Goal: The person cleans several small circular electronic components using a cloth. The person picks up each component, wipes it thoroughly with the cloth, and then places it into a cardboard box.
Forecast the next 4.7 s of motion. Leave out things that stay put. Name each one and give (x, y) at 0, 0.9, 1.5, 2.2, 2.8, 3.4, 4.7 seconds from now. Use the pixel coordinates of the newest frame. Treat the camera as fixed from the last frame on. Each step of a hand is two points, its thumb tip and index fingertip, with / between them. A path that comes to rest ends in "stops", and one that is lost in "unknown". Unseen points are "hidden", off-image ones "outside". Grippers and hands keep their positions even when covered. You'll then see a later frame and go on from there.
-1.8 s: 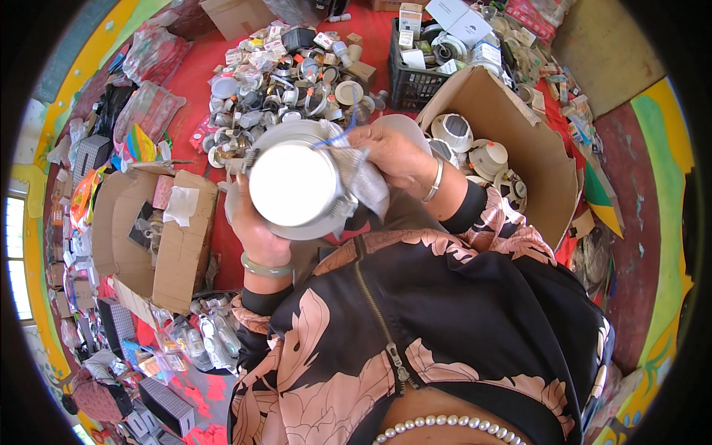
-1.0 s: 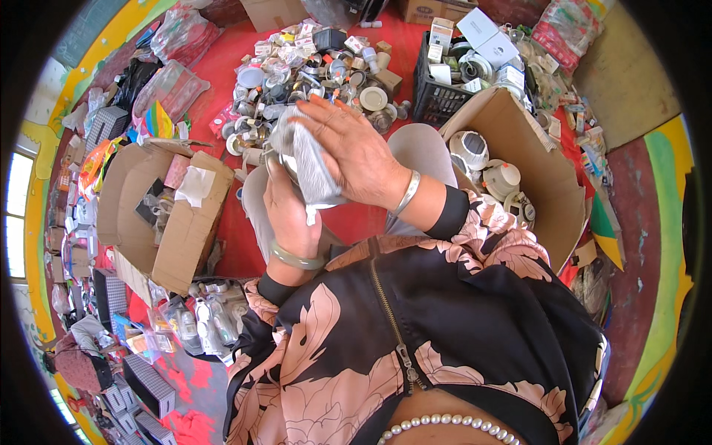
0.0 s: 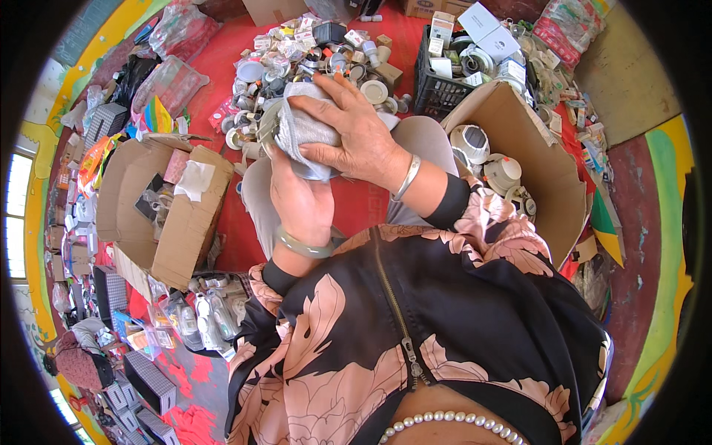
large silver and white downlight with blue wire: (287, 133) (288, 123) (308, 109) (319, 165) (328, 168) (286, 132) (349, 185)
gray cleaning cloth: (305, 131) (399, 117) (338, 167) (382, 145) (390, 158) (377, 181) (365, 145)
left hand: (266, 145)/(288, 121) (242, 142)/(257, 117) (265, 132)/(285, 106) (266, 171)/(278, 140) (291, 178)/(300, 148) (244, 154)/(255, 129) (281, 144)/(321, 126)
right hand: (320, 134)/(311, 92) (414, 65)/(393, 64) (335, 143)/(330, 131) (378, 119)/(363, 111) (370, 154)/(363, 127) (381, 145)/(368, 142) (374, 137)/(346, 127)

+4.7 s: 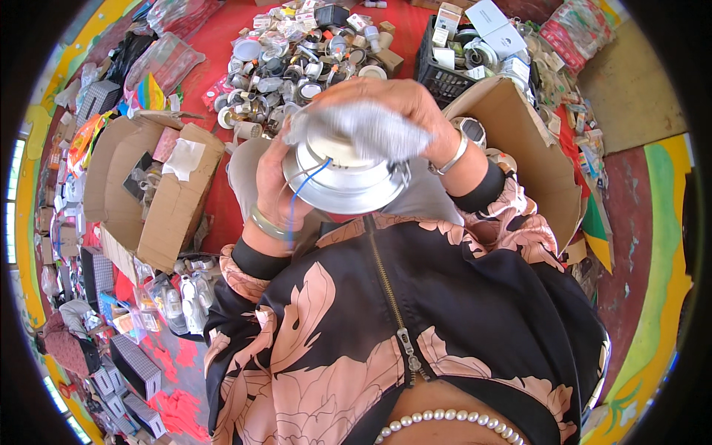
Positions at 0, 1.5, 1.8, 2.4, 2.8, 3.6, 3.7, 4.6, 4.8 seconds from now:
large silver and white downlight with blue wire: (343, 169) (278, 107) (264, 80) (459, 112) (534, 95) (480, 120) (476, 119) stops
gray cleaning cloth: (362, 130) (318, 170) (389, 171) (451, 181) stops
left hand: (275, 123)/(317, 107) (250, 120)/(265, 103) (264, 95)/(258, 78) (423, 80)/(437, 88) (478, 68)/(490, 82) (433, 160)/(448, 157) (430, 160)/(447, 158) (436, 158)/(450, 147) (420, 117)/(428, 99)
right hand: (373, 121)/(344, 109) (333, 158)/(325, 162) (420, 173)/(418, 156) (476, 157)/(508, 109) (513, 125)/(538, 94) (478, 128)/(497, 126) (474, 126)/(493, 125) (507, 113)/(513, 113) (486, 103)/(486, 94)

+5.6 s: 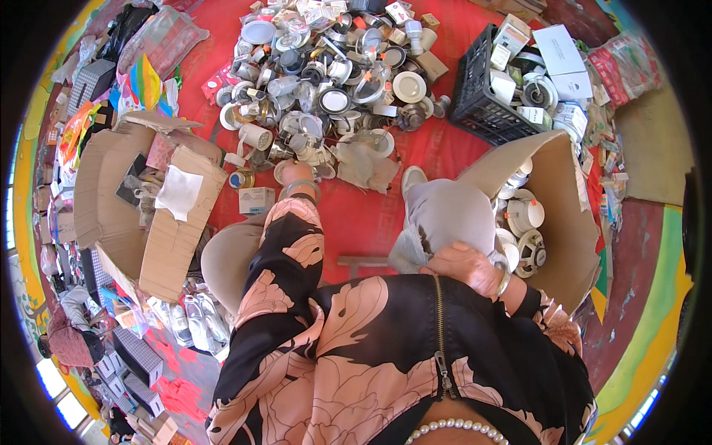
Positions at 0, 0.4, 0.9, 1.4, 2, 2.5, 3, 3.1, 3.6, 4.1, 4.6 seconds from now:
gray cleaning cloth: (409, 250) (409, 250) (409, 250) (419, 269) (348, 130) (368, 156) (354, 146) (336, 144) (382, 146) (432, 103) (376, 142)
small white-rimmed LED spotlight: hidden (297, 147) (290, 135) (295, 105) (323, 133) (350, 142) (326, 130) (327, 129) (332, 129) (332, 115) (344, 125)
left hand: (299, 162)/(295, 161) (305, 138)/(287, 148) (271, 140)/(287, 130) (239, 107)/(288, 75) (295, 116)/(337, 99) (327, 116)/(362, 108) (314, 113)/(344, 101) (316, 116)/(345, 105) (286, 112)/(326, 97) (352, 137)/(308, 89) (364, 145)/(320, 81)
right hand: (439, 279)/(430, 269) (460, 284)/(446, 270) (446, 278)/(430, 267) (440, 285)/(429, 272) (361, 145)/(364, 102) (386, 107)/(384, 100) (375, 111)/(375, 84) (348, 129)/(353, 93) (437, 84)/(411, 87) (473, 73)/(456, 60) (371, 114)/(374, 85)

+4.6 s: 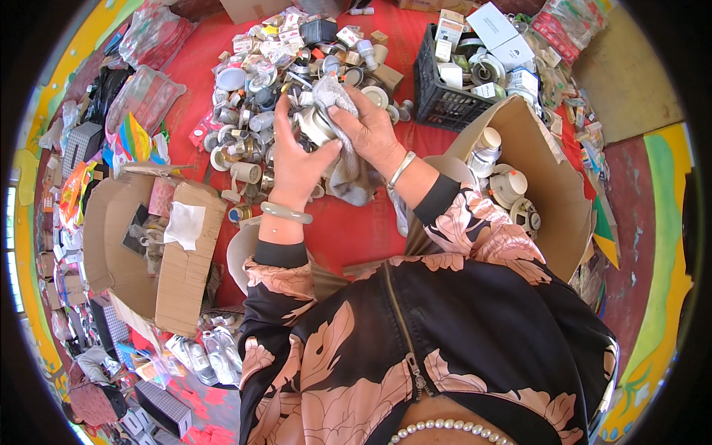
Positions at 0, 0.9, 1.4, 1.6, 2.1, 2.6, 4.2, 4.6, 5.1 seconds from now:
gray cleaning cloth: (345, 139) (352, 154) (376, 152) (355, 171) (335, 94) (340, 146) (354, 155) (377, 127) (319, 120)
small white-rimmed LED spotlight: (315, 127) (327, 126) (297, 119) (267, 132) (292, 116) (305, 114) (292, 108) (254, 102) (257, 101)
left hand: (333, 138)/(290, 98) (346, 142)/(323, 105) (322, 143)/(304, 105) (286, 140)/(250, 108) (312, 141)/(273, 105) (318, 140)/(273, 94) (303, 134)/(259, 93) (250, 125)/(238, 101) (244, 122)/(248, 103)
right hand: (332, 112)/(331, 92) (344, 101)/(336, 94) (309, 214)/(281, 216) (375, 170)/(359, 162) (338, 78)/(320, 69) (321, 94)/(308, 79) (332, 123)/(315, 119) (354, 77)/(359, 62) (318, 97)/(315, 83)

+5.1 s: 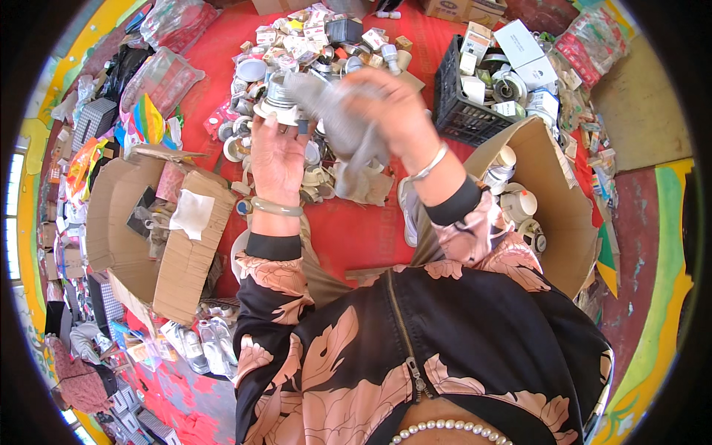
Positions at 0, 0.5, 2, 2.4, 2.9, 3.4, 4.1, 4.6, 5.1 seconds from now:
gray cleaning cloth: (343, 125) (315, 119) (366, 143) (357, 159) (360, 154) (368, 149) (398, 94) (392, 156) (394, 156)
small white-rimmed LED spotlight: (281, 98) (287, 101) (313, 114) (303, 117) (283, 109) (327, 120) (357, 141) (364, 163) (363, 165)
left hand: (266, 118)/(272, 99) (260, 115)/(284, 96) (286, 116)/(307, 100) (281, 121)/(294, 104) (262, 115)/(276, 94) (296, 118)/(315, 100) (338, 137)/(343, 124) (347, 155)/(349, 153) (344, 153)/(349, 149)
right hand: (346, 102)/(343, 87) (320, 132)/(311, 120) (354, 92)/(351, 81) (337, 112)/(331, 104) (352, 94)/(349, 91) (358, 98)/(360, 93) (402, 73)/(403, 63) (366, 142)/(362, 133) (371, 142)/(364, 136)

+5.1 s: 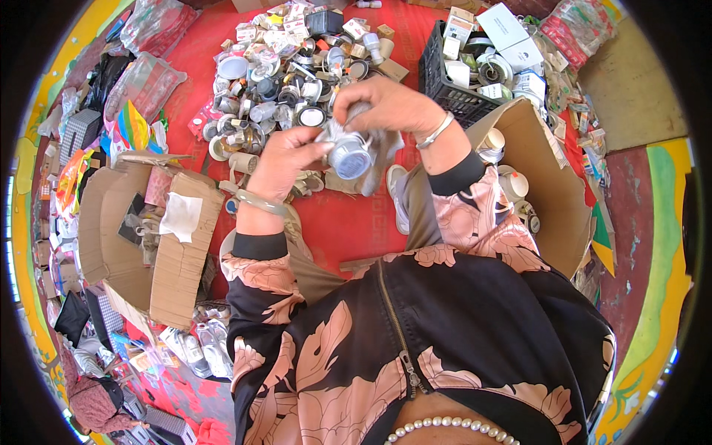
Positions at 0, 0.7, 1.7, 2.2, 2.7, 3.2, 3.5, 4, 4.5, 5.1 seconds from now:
gray cleaning cloth: (378, 142) (391, 90) (333, 79) (337, 147) (365, 136) (348, 95) (327, 125) (344, 129) (341, 132) (348, 126)
small white-rimmed LED spotlight: (348, 154) (296, 131) (290, 95) (332, 89) (334, 99) (296, 102) (302, 99) (311, 107) (311, 107) (297, 100)
left hand: (328, 143)/(333, 139) (265, 144)/(263, 116) (271, 110)/(276, 93) (276, 107)/(287, 92) (322, 113)/(314, 94) (280, 109)/(278, 93) (298, 106)/(293, 90) (314, 112)/(309, 87) (321, 119)/(310, 91) (287, 106)/(281, 91)
right hand: (354, 129)/(347, 123) (456, 40)/(443, 33) (346, 84)/(337, 52) (367, 56)/(344, 56) (345, 79)/(335, 84) (379, 52)/(353, 58) (324, 93)/(333, 58) (330, 85)/(322, 81) (316, 91)/(322, 91) (353, 70)/(354, 72)

